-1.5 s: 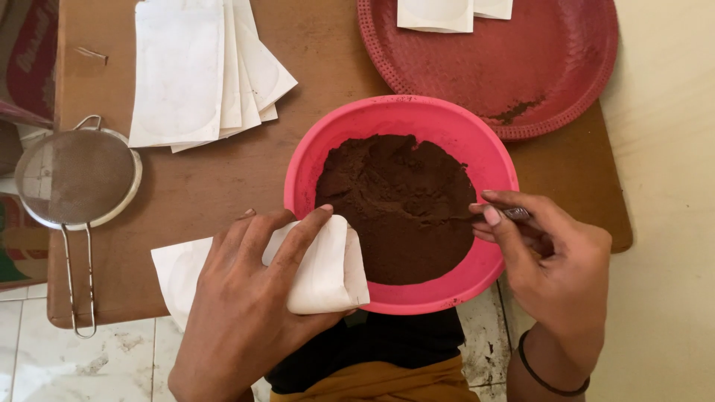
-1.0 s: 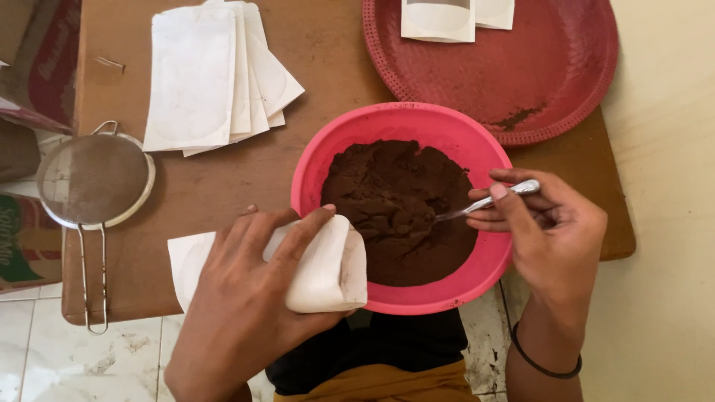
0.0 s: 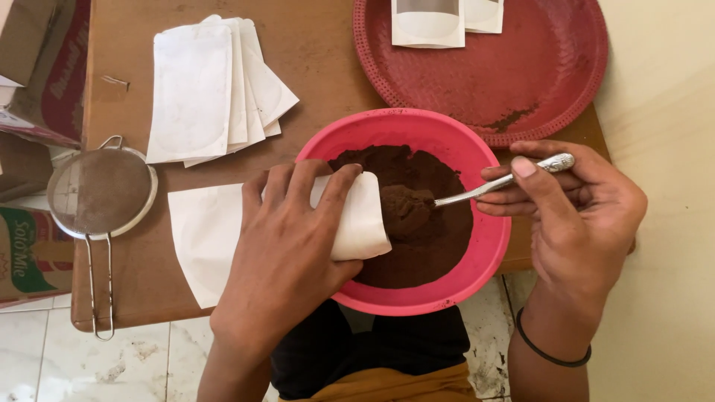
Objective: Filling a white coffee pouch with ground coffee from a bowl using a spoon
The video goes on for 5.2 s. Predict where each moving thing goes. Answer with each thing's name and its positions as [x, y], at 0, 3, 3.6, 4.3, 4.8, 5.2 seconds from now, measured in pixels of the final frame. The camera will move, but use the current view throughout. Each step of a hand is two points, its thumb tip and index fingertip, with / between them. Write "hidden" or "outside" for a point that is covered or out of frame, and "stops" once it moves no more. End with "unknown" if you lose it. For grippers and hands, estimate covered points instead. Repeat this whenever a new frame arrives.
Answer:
white coffee pouch: [279, 229] [190, 255] [259, 268] [259, 268] [260, 270] [254, 271]
metal spoon: [480, 190] [472, 174] [423, 173] [416, 195] [425, 195] [433, 194]
left hand: [356, 257]/[353, 170] [288, 274]/[147, 138] [310, 319]/[322, 217] [324, 300]/[323, 217] [324, 305]/[323, 218] [316, 313]/[304, 211]
right hand: [515, 160]/[515, 153] [527, 212]/[531, 209] [445, 202]/[440, 200] [439, 205]/[433, 193] [443, 184]/[437, 175] [459, 169]/[458, 162]

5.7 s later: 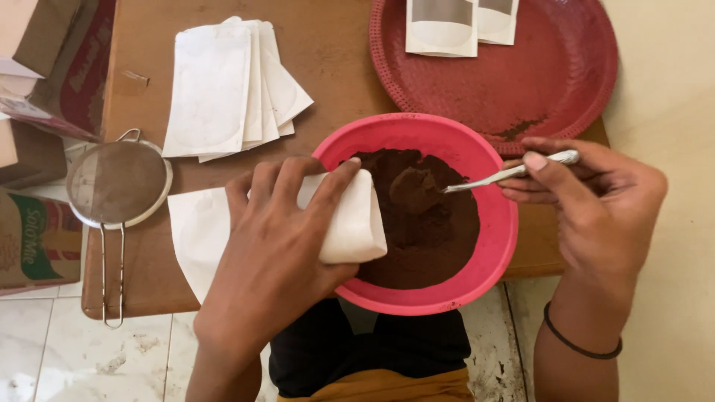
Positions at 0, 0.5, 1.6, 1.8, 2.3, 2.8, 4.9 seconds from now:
white coffee pouch: [279, 227] [308, 201] [341, 185] [460, 150] [440, 153] [411, 152] hidden
metal spoon: [492, 180] [517, 172] [536, 156] [603, 117] [504, 181] [475, 180] [443, 209]
left hand: [361, 260]/[354, 164] [379, 231]/[392, 140] [413, 227]/[431, 126] [504, 229]/[527, 64] [493, 214]/[428, 39] [471, 209]/[377, 51] unknown
right hand: [527, 156]/[528, 145] [561, 143]/[561, 132] [579, 112]/[583, 90] [668, 67]/[667, 13] [609, 208]/[581, 186] [636, 342]/[554, 321] [464, 200]/[469, 192]

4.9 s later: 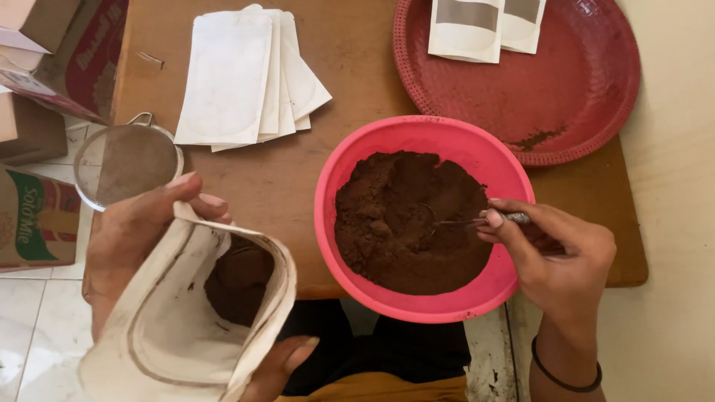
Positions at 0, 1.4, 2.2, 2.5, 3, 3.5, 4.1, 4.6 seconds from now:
white coffee pouch: hidden [333, 207] [301, 191] [257, 200] [274, 212] [243, 255] [231, 286] [200, 360]
metal spoon: [467, 221] [552, 194] [373, 217] [346, 230] [375, 230] [495, 208] [484, 217] [333, 214]
right hand: [490, 214]/[494, 206] [614, 156]/[614, 149] [512, 374]/[443, 344] [405, 335]/[367, 328] [492, 321]/[456, 303] [524, 230]/[533, 227] [507, 234]/[517, 221] [495, 259]/[515, 205]

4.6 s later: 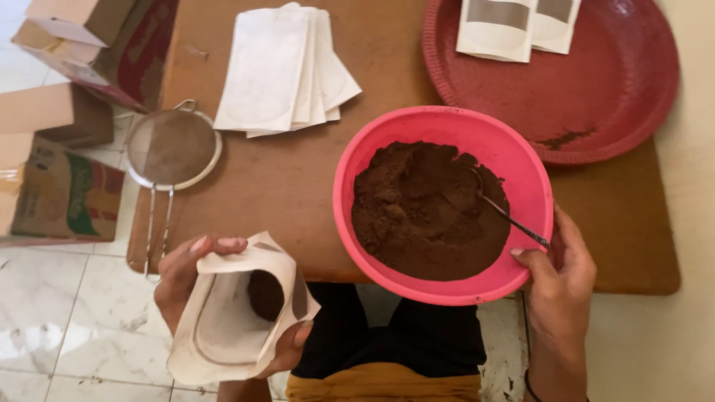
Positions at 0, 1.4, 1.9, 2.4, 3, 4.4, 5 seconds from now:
white coffee pouch: [242, 309] outside [507, 353] [558, 337] [538, 351] [463, 205] [465, 214]
pink bowl of ground coffee: [444, 205] [278, 204] stops
dark red round tray: [550, 59] [550, 59] [555, 56] [545, 120] [540, 139] [533, 137] [533, 137]
left hand: [314, 324]/[199, 241] outside/[422, 384] [520, 366]/[532, 309] [572, 350]/[571, 294] [565, 397]/[544, 285] [468, 248]/[464, 234] [475, 242]/[464, 228]
right hand: [518, 250]/[541, 198] [503, 207]/[514, 169] [515, 166]/[541, 137] [501, 238]/[519, 206] [509, 254]/[518, 230] [451, 270]/[454, 250] [458, 260]/[465, 236]

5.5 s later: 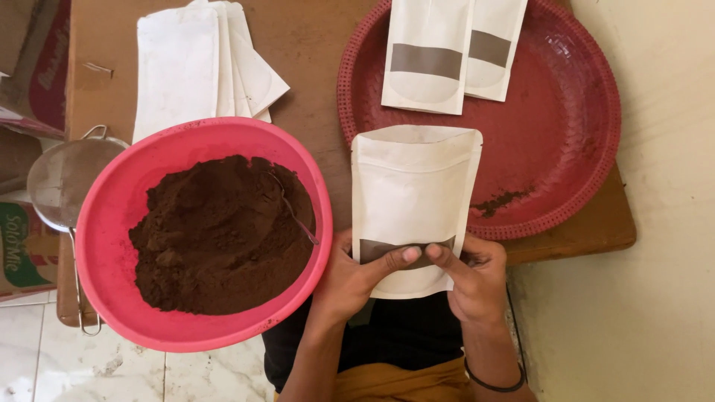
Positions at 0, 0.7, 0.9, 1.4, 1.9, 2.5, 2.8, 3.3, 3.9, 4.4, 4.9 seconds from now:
white coffee pouch: [412, 212] [419, 216] [432, 242] [419, 287] [424, 235] [427, 214] [426, 216] [416, 228] [419, 244] [418, 259] [419, 275]
left hand: [425, 247]/[414, 227] [415, 255]/[410, 257] [424, 339]/[406, 301] [429, 387]/[409, 336] [439, 314]/[417, 283] [433, 244]/[417, 237] [428, 239]/[415, 229] [428, 244]/[410, 226] [427, 240]/[417, 234] [425, 239]/[412, 243] [428, 231]/[412, 246]
right hand: [427, 247]/[429, 236] [408, 294]/[419, 270] [417, 309]/[422, 296] [417, 352]/[421, 321] [425, 292]/[434, 262] [429, 249]/[442, 220] [429, 245]/[438, 219] [426, 245]/[433, 234] [422, 247]/[431, 236] [422, 235]/[430, 227] [426, 235]/[433, 226]

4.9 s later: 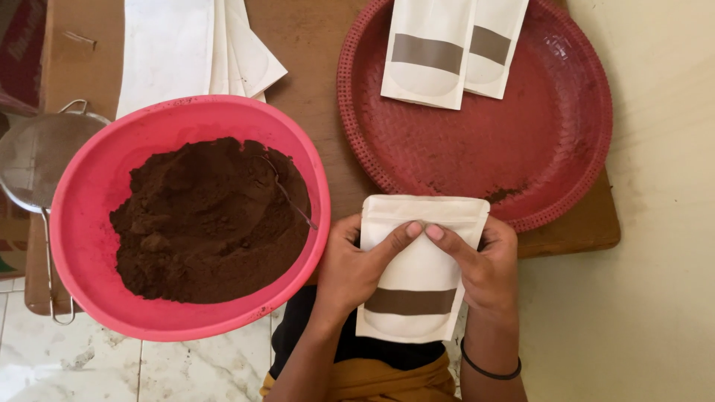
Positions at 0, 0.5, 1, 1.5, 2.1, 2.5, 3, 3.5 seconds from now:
left hand: [430, 223]/[412, 238] [428, 226]/[416, 230] [421, 228]/[413, 226] [418, 221]/[408, 226] [416, 219]/[402, 218] [415, 220]/[400, 216] [417, 219]/[399, 211] [403, 214]/[393, 211]
right hand: [426, 228]/[433, 220] [428, 227]/[435, 222] [428, 228]/[432, 222] [425, 222]/[432, 219] [426, 222]/[434, 219] [432, 222]/[438, 218] [437, 219]/[443, 214] [451, 217]/[456, 224]

